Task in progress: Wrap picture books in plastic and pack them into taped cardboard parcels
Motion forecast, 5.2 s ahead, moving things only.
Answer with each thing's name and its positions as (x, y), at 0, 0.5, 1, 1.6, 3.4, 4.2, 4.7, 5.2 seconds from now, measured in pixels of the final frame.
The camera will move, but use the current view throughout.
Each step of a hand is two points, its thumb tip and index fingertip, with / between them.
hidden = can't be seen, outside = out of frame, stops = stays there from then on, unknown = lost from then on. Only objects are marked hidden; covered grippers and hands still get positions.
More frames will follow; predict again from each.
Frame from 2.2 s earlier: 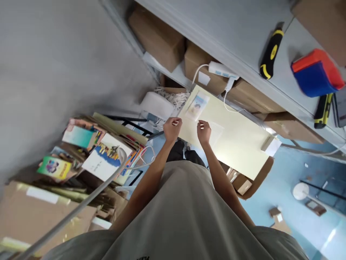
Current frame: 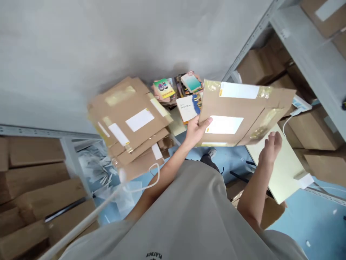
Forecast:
small cardboard box with white labels: (242, 114) (284, 137) (289, 143) (295, 147) (291, 149) (286, 146) (290, 144) (290, 144)
left hand: (212, 118)/(210, 118) (266, 123)/(263, 120) (279, 123)/(277, 126) (285, 139)/(279, 132) (290, 135)/(280, 138) (284, 134)/(274, 135) (317, 127)/(309, 127) (345, 127)/(345, 123)

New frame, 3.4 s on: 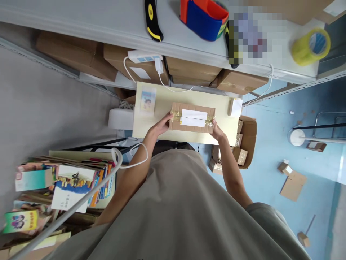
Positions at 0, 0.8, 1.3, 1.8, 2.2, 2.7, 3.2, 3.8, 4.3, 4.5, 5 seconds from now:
orange and blue tape dispenser: (204, 17) (204, 17) (204, 17) (201, 11) (191, 98) (196, 111) (194, 122) (192, 124) (200, 117) (200, 110) (195, 113)
left hand: (174, 113)/(179, 112) (178, 106)/(178, 108) (176, 88)/(178, 88) (182, 75)/(181, 66) (182, 116)/(180, 113) (191, 124)/(188, 122) (187, 120)/(187, 109) (183, 117)/(181, 114) (169, 108)/(167, 112) (166, 104)/(163, 109) (172, 106)/(169, 110)
right hand: (213, 116)/(200, 119) (209, 110)/(207, 118) (215, 98)/(218, 95) (194, 20)/(204, 15) (189, 105)/(188, 103) (192, 118)/(191, 117) (193, 132)/(198, 126) (190, 135)/(197, 127) (192, 117)/(207, 121) (194, 111)/(207, 115) (191, 113)/(200, 116)

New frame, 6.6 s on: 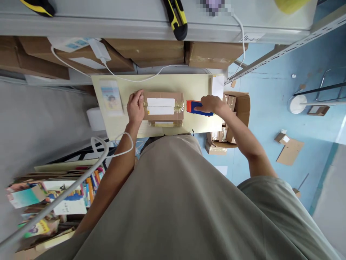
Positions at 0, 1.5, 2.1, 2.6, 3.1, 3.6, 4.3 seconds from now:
orange and blue tape dispenser: (199, 108) outside stops
left hand: (142, 94)/(144, 91) (145, 105)/(140, 100) (141, 106)/(138, 115) (146, 121)/(148, 116) unknown
right hand: (194, 110)/(203, 109) (171, 94)/(183, 85) (183, 107)/(182, 106) (187, 120)/(185, 112) (185, 102)/(182, 102) (179, 111)/(186, 109) (196, 107)/(195, 106)

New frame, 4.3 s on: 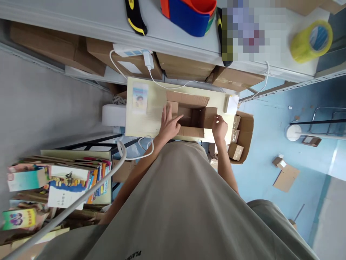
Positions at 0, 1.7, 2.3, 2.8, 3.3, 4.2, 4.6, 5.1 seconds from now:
plastic-wrapped picture book: (139, 99) (127, 87) (183, 103) (176, 117) (184, 117) hidden hidden hidden
left hand: (179, 125)/(181, 115) (131, 98)/(131, 96) (177, 113)/(177, 109) (170, 115)/(167, 107) (171, 119)/(165, 106) (175, 118)/(172, 99) (168, 114)/(171, 113) (170, 117)/(170, 116)
right hand: (216, 117)/(214, 116) (192, 117)/(192, 119) (190, 105)/(190, 104) (185, 114)/(182, 113) (206, 119)/(208, 112) (204, 119)/(208, 105) (201, 123)/(199, 121) (204, 119)/(202, 117)

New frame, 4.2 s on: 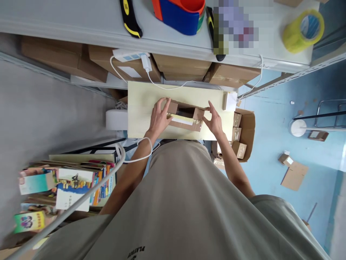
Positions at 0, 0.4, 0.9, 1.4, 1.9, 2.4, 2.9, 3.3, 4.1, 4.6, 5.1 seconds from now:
orange and blue tape dispenser: (180, 14) (180, 14) (180, 14) (180, 14) (177, 15) (181, 109) (180, 124) (181, 129) (190, 123) (188, 116) (190, 117)
left hand: (174, 117)/(169, 98) (167, 113)/(170, 112) (170, 116)/(170, 115) (164, 91)/(170, 85) (163, 88)/(169, 85) (177, 123)/(175, 123) (172, 120)/(170, 111) (173, 120)/(174, 122) (163, 112)/(162, 118) (160, 110)/(158, 116) (168, 110)/(167, 104)
right hand: (203, 115)/(205, 102) (200, 120)/(198, 119) (203, 116)/(201, 114) (197, 77)/(195, 69) (181, 35)/(185, 22) (179, 118)/(179, 114) (183, 131)/(186, 128) (185, 136)/(188, 130) (187, 125)/(201, 126) (185, 119)/(197, 119) (186, 120)/(198, 120)

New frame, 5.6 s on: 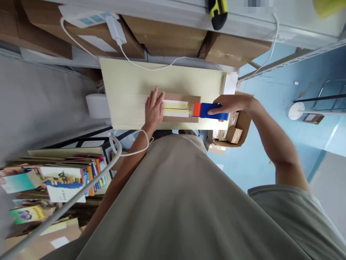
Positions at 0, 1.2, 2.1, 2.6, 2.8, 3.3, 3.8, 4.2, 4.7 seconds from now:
small cardboard box with white labels: (178, 108) (178, 107) (171, 101) (165, 102) stops
orange and blue tape dispenser: (210, 110) (214, 110) (197, 117) (189, 136) (193, 142) (192, 147) (195, 143) (213, 124) (209, 117)
left hand: (167, 103)/(166, 93) (167, 104)/(163, 91) (158, 108)/(152, 103) (174, 144)/(173, 132) (177, 151)/(179, 146) (176, 155)/(179, 152) (181, 141)/(179, 142) (174, 125)/(172, 124) (171, 115)/(169, 117)
right hand: (207, 116)/(217, 115) (208, 112)/(213, 112) (193, 122)/(196, 113) (187, 143)/(190, 137) (192, 145)/(191, 139) (192, 149)/(192, 143) (197, 149)/(200, 141) (212, 130)/(216, 123) (207, 122)/(211, 116)

